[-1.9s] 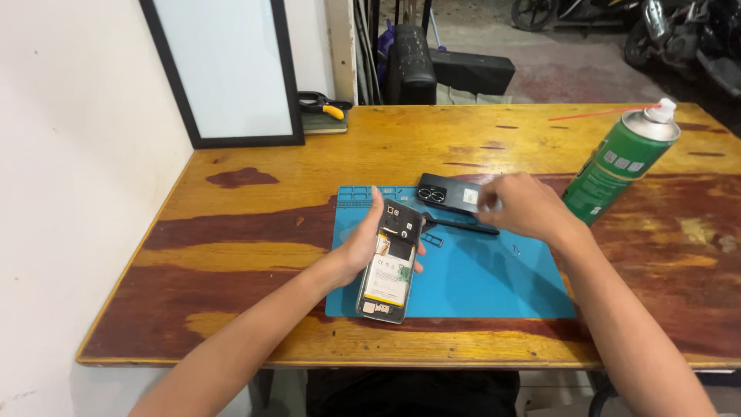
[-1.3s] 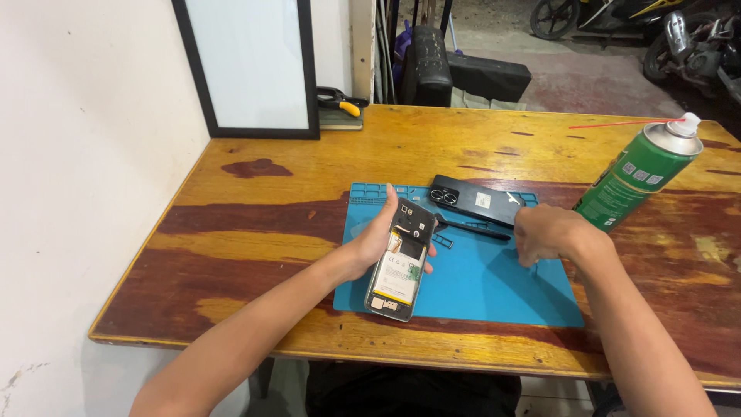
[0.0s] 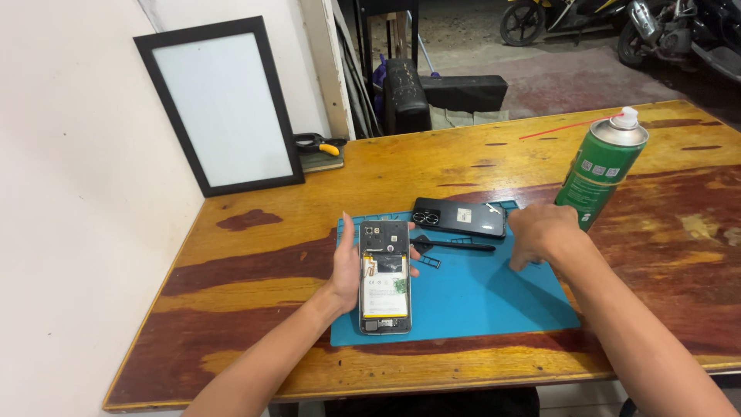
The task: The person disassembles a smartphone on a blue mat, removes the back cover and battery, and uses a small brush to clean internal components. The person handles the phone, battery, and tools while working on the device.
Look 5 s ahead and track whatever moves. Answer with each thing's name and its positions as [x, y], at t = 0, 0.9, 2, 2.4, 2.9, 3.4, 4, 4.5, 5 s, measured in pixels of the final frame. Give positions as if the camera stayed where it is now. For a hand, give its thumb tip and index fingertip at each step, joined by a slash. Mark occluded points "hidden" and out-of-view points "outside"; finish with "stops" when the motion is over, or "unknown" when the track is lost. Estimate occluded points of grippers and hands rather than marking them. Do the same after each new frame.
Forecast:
left hand: [345, 214]/[412, 226] [343, 215]/[409, 230] [343, 211]/[411, 227] [354, 217]/[411, 230] [364, 220]/[411, 232] stops
right hand: [528, 264]/[533, 252] [512, 263]/[521, 259] [456, 264]/[462, 258] [400, 284]/[399, 272] [392, 294]/[383, 280] [395, 307]/[378, 286] [396, 297]/[380, 283] [393, 313]/[377, 295] [399, 296]/[382, 273]

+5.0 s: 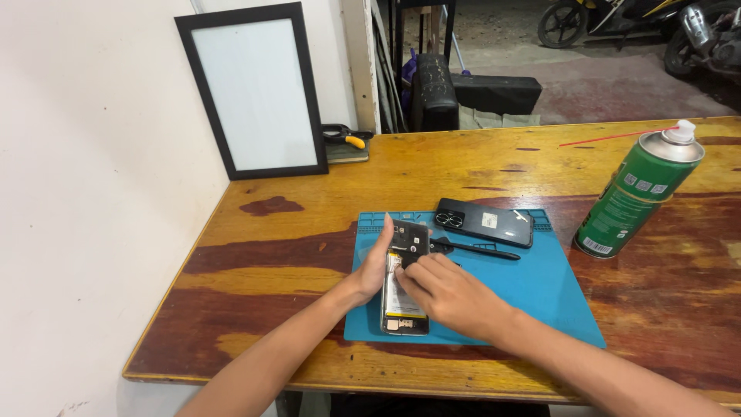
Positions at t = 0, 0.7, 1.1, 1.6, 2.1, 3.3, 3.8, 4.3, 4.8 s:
right hand: [416, 296]/[400, 272] [407, 307]/[399, 290] [416, 295]/[401, 271] [414, 302]/[406, 287] [414, 309]/[397, 293] [419, 295]/[396, 282] [421, 294]/[396, 279] [421, 298]/[393, 287] [417, 300]/[401, 286]

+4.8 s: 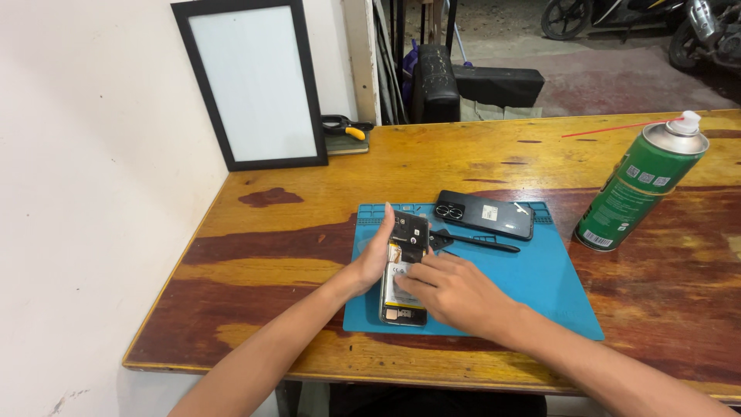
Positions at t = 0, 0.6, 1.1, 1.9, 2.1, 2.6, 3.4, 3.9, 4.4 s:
opened smartphone with exposed battery: [404, 269] [403, 268] [404, 267] [406, 268] [404, 269] [404, 269] [424, 258] [428, 253] [435, 256]
left hand: [385, 205]/[430, 231] [384, 205]/[429, 229] [385, 205]/[430, 230] [380, 202]/[437, 222] [379, 200]/[440, 222] [378, 199]/[444, 220] [401, 206]/[411, 216] [397, 203]/[406, 216] [401, 219]/[421, 214]
right hand: [417, 294]/[401, 279] [411, 295]/[399, 280] [413, 295]/[396, 280] [456, 225]/[448, 215] [460, 238]/[449, 229] [465, 226]/[461, 219] [451, 228]/[456, 233] [442, 267]/[460, 253] [427, 276]/[439, 240]

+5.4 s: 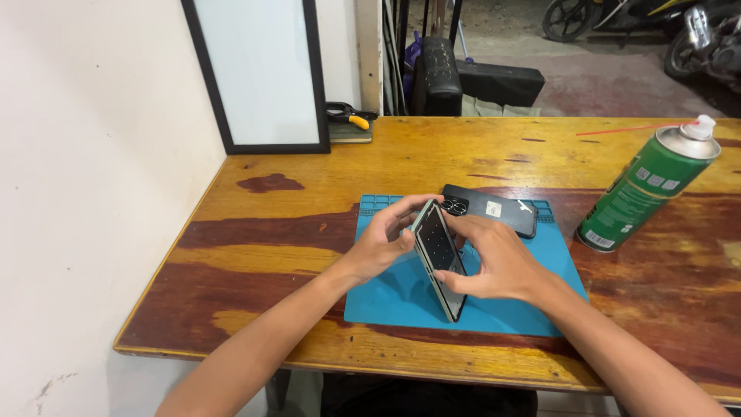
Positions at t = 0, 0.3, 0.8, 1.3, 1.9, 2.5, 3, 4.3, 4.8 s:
left hand: [408, 239]/[439, 200] [406, 244]/[436, 199] [402, 249]/[429, 204] [411, 257]/[428, 207] [415, 238]/[433, 200] [406, 226]/[428, 197] [400, 216]/[422, 199] [412, 226]/[426, 204] [414, 245]/[424, 208]
right hand: [442, 280]/[439, 218] [441, 278]/[436, 229] [437, 269]/[428, 222] [434, 262]/[428, 225] [438, 256]/[433, 219] [444, 272]/[434, 214] [444, 270]/[430, 217] stops

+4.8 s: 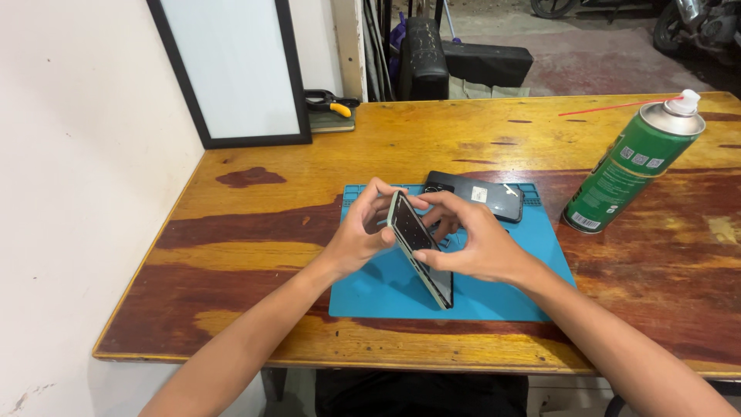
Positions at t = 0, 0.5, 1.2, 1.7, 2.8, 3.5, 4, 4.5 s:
opened smartphone with exposed battery: [420, 249] [424, 253] [425, 252] [426, 251] [433, 249] [438, 251] stops
left hand: [389, 239]/[402, 200] [397, 251]/[414, 196] [399, 252]/[419, 195] [406, 264]/[419, 200] [420, 261]/[422, 199] [429, 266]/[431, 197] [436, 268]/[439, 197] [439, 268]/[440, 197]
right hand: [420, 259]/[415, 202] [416, 258]/[416, 204] [425, 262]/[417, 200] [426, 262]/[417, 186] [428, 243]/[416, 194] [438, 221]/[428, 194] [445, 204]/[436, 195] [449, 186]/[450, 195]

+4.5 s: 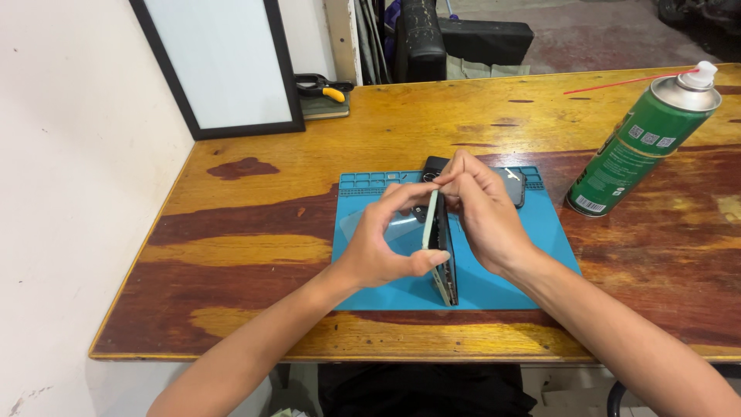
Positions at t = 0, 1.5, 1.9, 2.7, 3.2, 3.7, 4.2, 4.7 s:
opened smartphone with exposed battery: [440, 247] [440, 215] [438, 202] [424, 226] stops
left hand: [441, 264]/[440, 189] [400, 189]/[409, 180] [392, 184]/[403, 183] [413, 204]/[407, 178] [411, 197]/[396, 198] [412, 199]/[393, 202] stops
right hand: [449, 177]/[451, 186] [443, 193]/[429, 166] [421, 227]/[434, 163] [419, 241]/[401, 202] [463, 234]/[446, 229] [464, 229]/[454, 228] [472, 231]/[462, 232] [478, 233]/[469, 233]

